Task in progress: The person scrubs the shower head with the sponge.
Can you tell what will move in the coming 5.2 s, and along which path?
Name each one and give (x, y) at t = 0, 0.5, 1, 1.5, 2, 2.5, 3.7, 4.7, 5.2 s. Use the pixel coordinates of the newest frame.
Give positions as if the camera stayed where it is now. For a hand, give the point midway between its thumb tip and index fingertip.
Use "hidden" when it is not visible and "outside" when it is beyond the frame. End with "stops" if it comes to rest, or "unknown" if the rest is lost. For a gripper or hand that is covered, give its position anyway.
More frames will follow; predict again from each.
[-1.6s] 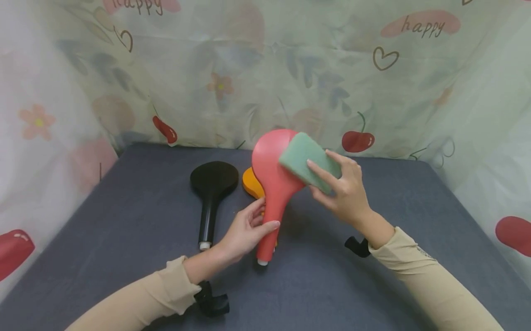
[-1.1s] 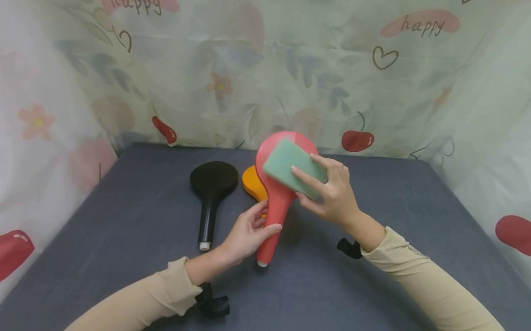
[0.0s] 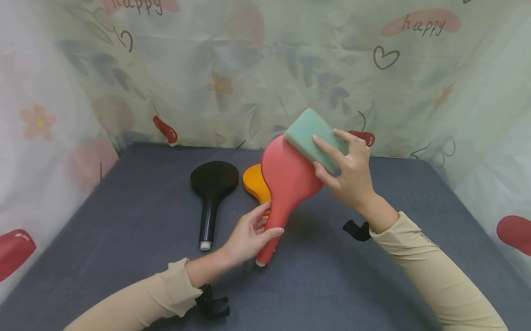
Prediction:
green sponge: (316, 142) (287, 158) (306, 142) (291, 167) (276, 192) (314, 159) (304, 171) (319, 145) (320, 151)
right hand: (314, 151) (291, 167) (304, 152) (291, 179) (279, 201) (310, 173) (304, 183) (321, 154) (322, 160)

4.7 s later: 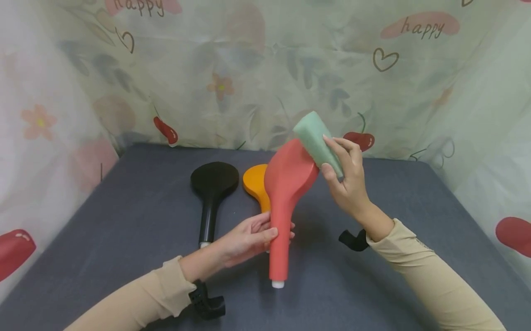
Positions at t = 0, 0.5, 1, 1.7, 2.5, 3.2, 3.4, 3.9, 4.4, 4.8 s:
coral red shower head: (285, 193) (282, 187) (278, 179) (286, 181) (283, 182) (283, 189) (282, 188) (282, 194) (289, 189) (291, 187)
green sponge: (319, 145) (320, 151) (327, 151) (338, 144) (332, 149) (315, 152) (315, 150) (296, 161) (274, 183) (277, 178)
left hand: (285, 219) (280, 217) (273, 207) (266, 204) (260, 202) (262, 204) (262, 204) (264, 207) (266, 211) (268, 211)
right hand: (321, 154) (322, 161) (329, 154) (341, 145) (334, 151) (316, 160) (313, 161) (294, 174) (274, 193) (274, 189)

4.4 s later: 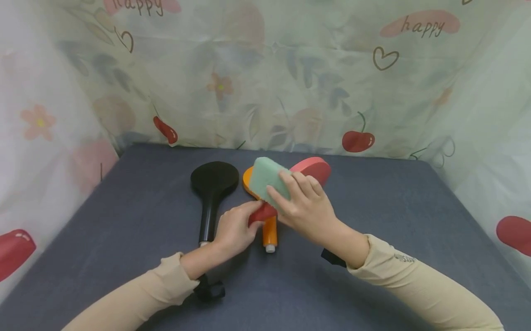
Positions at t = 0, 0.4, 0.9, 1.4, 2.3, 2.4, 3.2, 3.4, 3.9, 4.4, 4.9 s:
coral red shower head: (289, 188) (291, 187) (286, 190) (271, 186) (276, 201) (281, 204) (288, 204) (287, 201) (287, 202) (283, 198) (281, 192)
green sponge: (274, 183) (277, 177) (282, 185) (312, 172) (287, 175) (285, 178) (284, 177) (307, 154) (286, 175) (297, 173) (317, 160)
left hand: (266, 210) (268, 211) (272, 211) (271, 203) (288, 231) (287, 231) (285, 227) (285, 226) (284, 226) (282, 223) (280, 218)
right hand: (274, 193) (274, 188) (283, 197) (310, 184) (291, 191) (289, 193) (285, 190) (302, 169) (287, 189) (296, 186) (312, 175)

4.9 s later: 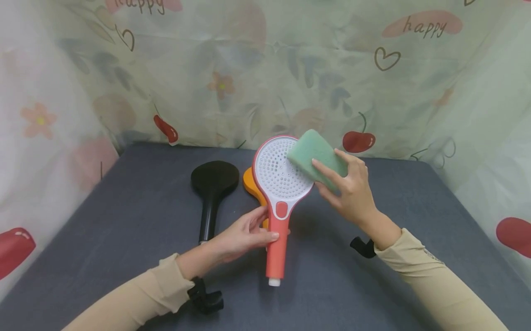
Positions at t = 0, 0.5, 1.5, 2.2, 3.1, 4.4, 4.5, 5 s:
coral red shower head: (281, 192) (278, 191) (276, 189) (273, 193) (270, 189) (263, 184) (263, 184) (259, 180)
green sponge: (318, 160) (297, 185) (299, 193) (295, 195) (289, 203) (291, 225) (293, 215) (283, 237)
left hand: (281, 217) (279, 215) (275, 205) (265, 192) (259, 187) (252, 181) (252, 182) (250, 177)
right hand: (313, 175) (298, 197) (299, 207) (296, 208) (292, 217) (295, 234) (295, 226) (290, 245)

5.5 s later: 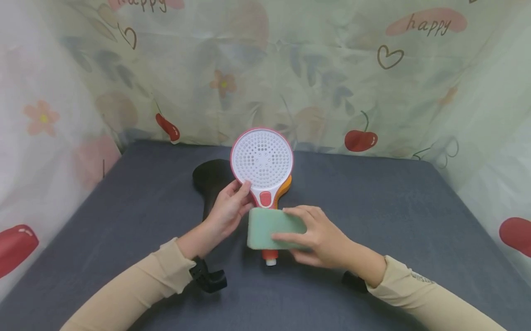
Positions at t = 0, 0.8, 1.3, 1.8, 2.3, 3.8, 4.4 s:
green sponge: (277, 229) (284, 237) (293, 208) (287, 238) (287, 212) (294, 217) (283, 246)
left hand: (252, 179) (248, 177) (251, 180) (245, 178) (250, 179) (270, 191) (266, 187)
right hand: (282, 242) (289, 248) (294, 222) (293, 250) (291, 227) (297, 231) (290, 253)

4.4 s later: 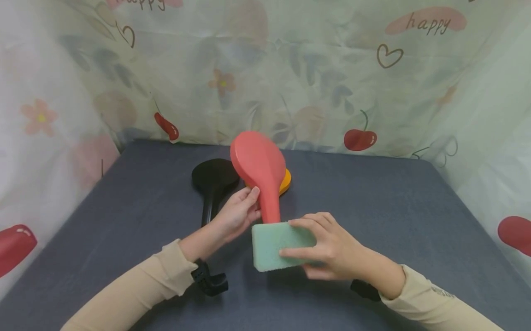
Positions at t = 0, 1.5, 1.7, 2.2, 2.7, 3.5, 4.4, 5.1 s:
coral red shower head: (265, 183) (267, 180) (266, 180) (261, 180) (264, 178) (259, 170) (237, 157) (231, 162)
green sponge: (283, 246) (288, 206) (289, 203) (284, 238) (288, 203) (289, 202) (298, 211) (297, 210)
left hand: (265, 187) (263, 185) (263, 185) (256, 181) (258, 180) (254, 172) (233, 157) (228, 161)
right hand: (290, 253) (291, 219) (290, 216) (290, 248) (293, 218) (293, 213) (302, 215) (300, 223)

